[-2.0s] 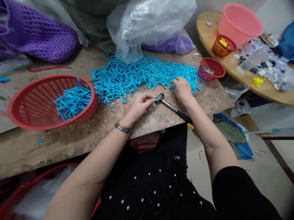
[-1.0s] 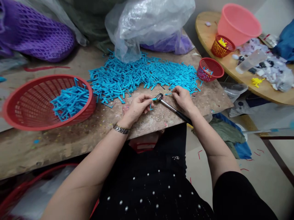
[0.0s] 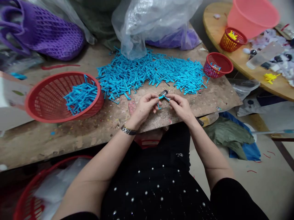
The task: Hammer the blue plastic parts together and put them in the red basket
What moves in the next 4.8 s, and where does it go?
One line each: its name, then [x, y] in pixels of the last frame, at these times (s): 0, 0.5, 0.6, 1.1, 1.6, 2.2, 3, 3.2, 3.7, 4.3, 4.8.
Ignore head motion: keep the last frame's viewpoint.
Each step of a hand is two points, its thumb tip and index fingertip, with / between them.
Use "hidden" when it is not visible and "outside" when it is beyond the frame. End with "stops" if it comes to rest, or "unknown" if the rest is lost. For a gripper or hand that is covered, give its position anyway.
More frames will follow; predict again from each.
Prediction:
blue plastic part: [159, 101] [160, 103] [160, 103] [161, 105] [161, 106] [163, 106] [163, 108] [163, 108] [163, 109] [163, 105] [156, 98]
blue plastic part: [167, 99] [166, 101] [166, 101] [166, 102] [166, 104] [168, 105] [168, 107] [168, 107] [167, 108] [169, 104] [159, 100]
left hand: [163, 99]/[159, 99] [163, 100]/[160, 100] [163, 100]/[160, 101] [164, 102]/[162, 103] [161, 104]/[162, 107] [166, 104]/[164, 106] [163, 106]/[164, 108] [163, 107]/[164, 109] [163, 108]/[164, 111] [164, 108]/[164, 111] [155, 99]/[153, 104]
right hand: [170, 101]/[164, 98] [169, 105]/[163, 99] [169, 106]/[162, 99] [169, 107]/[161, 100] [169, 110]/[162, 102] [171, 110]/[165, 101] [172, 111]/[165, 103] [172, 112]/[165, 104] [171, 114]/[165, 106] [171, 111]/[167, 104] [177, 109]/[177, 107]

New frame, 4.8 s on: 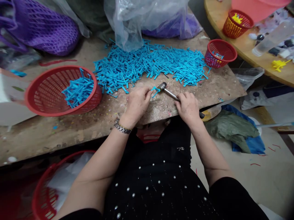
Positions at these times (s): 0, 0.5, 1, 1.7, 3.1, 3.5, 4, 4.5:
small hammer with black handle: [179, 100] [180, 98] [175, 100] [181, 92] [178, 101] [178, 101] stops
left hand: [152, 91]/[151, 97] [151, 90]/[150, 95] [152, 91]/[153, 95] [153, 91]/[152, 95] [112, 82]/[115, 85] [67, 73]/[67, 67] [146, 79]/[150, 80] [143, 84]/[147, 83]
right hand: [176, 101]/[176, 99] [179, 99]/[176, 97] [175, 101]/[170, 97] [180, 100]/[175, 86] [177, 101]/[175, 97] [175, 98]/[173, 94] [165, 79]/[163, 79] [156, 70]/[155, 69]

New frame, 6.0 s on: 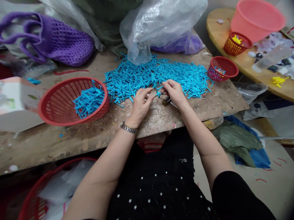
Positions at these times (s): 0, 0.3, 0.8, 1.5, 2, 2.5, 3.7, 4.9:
blue plastic part: [159, 88] [155, 93] [150, 90] [151, 94] [153, 96] [155, 99] [164, 125] [162, 128]
left hand: [155, 95]/[154, 90] [154, 95]/[155, 96] [151, 94]/[150, 91] [152, 95]/[151, 93] [154, 95]/[152, 95] [158, 97]/[156, 98] [169, 124]/[166, 122] [165, 127]/[163, 127]
right hand: [160, 79]/[163, 88] [155, 84]/[158, 92] [180, 83]/[176, 84] [177, 83]/[174, 84] [179, 86]/[175, 86] [179, 96]/[177, 97] [167, 126]/[169, 128] [170, 128]/[165, 124]

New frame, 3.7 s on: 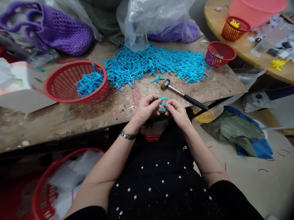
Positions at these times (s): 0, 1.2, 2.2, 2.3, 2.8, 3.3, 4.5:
blue plastic part: [160, 103] [159, 106] [160, 109] [160, 109] [160, 109] [160, 110] [162, 106]
left hand: [165, 100]/[162, 101] [162, 104]/[160, 106] [161, 107]/[161, 108] [160, 107]/[161, 109] [161, 107]/[161, 110] [160, 107]/[161, 110] [163, 108]/[163, 112]
right hand: [164, 104]/[166, 108] [167, 108]/[162, 104] [167, 110]/[161, 106] [167, 110]/[161, 106] [168, 110]/[161, 106] [167, 110]/[161, 106] [169, 107]/[166, 98]

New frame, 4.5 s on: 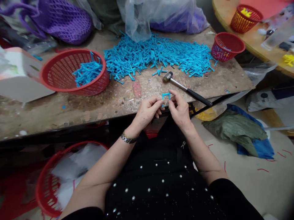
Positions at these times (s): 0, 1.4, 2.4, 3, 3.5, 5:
small hammer with black handle: [186, 90] [184, 88] [178, 92] [181, 95] [182, 94] [183, 93]
blue plastic part: [164, 99] [155, 85] [155, 85] [152, 85] [89, 54] hidden
blue plastic part: [169, 97] [157, 85] [158, 85] [155, 85] [98, 58] hidden
left hand: [164, 101]/[164, 106] [151, 85]/[152, 90] [152, 86]/[153, 91] [148, 85]/[150, 90] [86, 63]/[87, 59] [156, 85]/[154, 88]
right hand: [170, 101]/[168, 91] [185, 91]/[182, 89] [179, 94]/[173, 83] [181, 96]/[178, 89] [182, 91]/[180, 88] [154, 94]/[155, 97]

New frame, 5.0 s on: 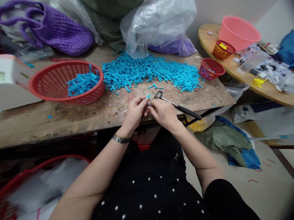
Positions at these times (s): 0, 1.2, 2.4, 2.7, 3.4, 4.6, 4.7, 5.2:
blue plastic part: [148, 98] [150, 104] [156, 111] [157, 112] [159, 114] stops
left hand: [152, 99]/[149, 101] [151, 102]/[150, 102] [159, 109]/[159, 110] [158, 110]/[159, 111] [162, 111]/[161, 113] stops
right hand: [149, 106]/[150, 109] [185, 87]/[182, 87] [164, 110]/[162, 111] [164, 110]/[161, 112] [165, 112]/[160, 106] [165, 113]/[160, 108] stops

